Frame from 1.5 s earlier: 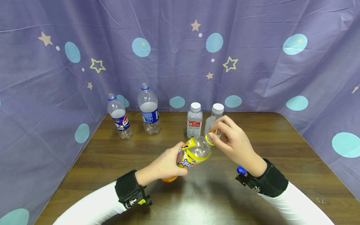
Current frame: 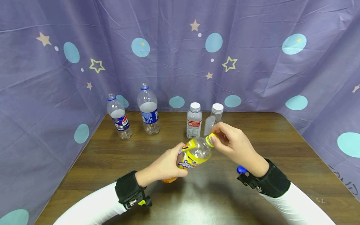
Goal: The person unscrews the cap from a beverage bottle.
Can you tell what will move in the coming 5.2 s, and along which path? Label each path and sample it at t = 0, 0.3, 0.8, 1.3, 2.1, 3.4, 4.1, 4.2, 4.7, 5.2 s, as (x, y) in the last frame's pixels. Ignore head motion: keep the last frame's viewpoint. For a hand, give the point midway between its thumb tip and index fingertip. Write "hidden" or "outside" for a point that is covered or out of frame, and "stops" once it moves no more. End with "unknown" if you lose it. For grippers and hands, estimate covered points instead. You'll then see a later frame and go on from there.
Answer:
yellow-labeled iced tea bottle: (189, 157) (188, 157) (186, 156) (187, 156) (187, 156) (128, 117) (135, 125) stops
yellow bottle cap: (213, 138) (214, 135) (244, 116) (254, 151) (255, 165) hidden (256, 164) stops
left hand: (191, 162) (190, 161) (188, 160) (190, 161) (189, 160) (135, 117) (141, 125) (142, 126) (141, 129) (137, 143)
right hand: (216, 137) (217, 134) (249, 117) (259, 152) (257, 158) (229, 176) (229, 180) (230, 180) (228, 183) (227, 183)

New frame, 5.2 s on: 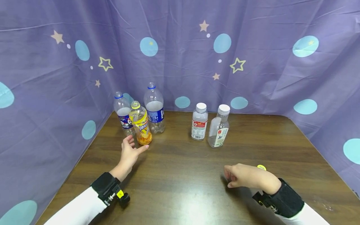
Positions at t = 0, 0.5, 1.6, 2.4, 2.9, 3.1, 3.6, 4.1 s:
small clear bottle with red label and white cap: (199, 122) (199, 122) (199, 122) (191, 135) (192, 159) (194, 159) stops
left hand: (143, 142) (167, 171) (199, 117) (199, 135) (199, 160) (202, 160) (207, 155) (205, 157)
right hand: (232, 185) (231, 184) (235, 184) (234, 182) (229, 179) (227, 160) (197, 136) (199, 140)

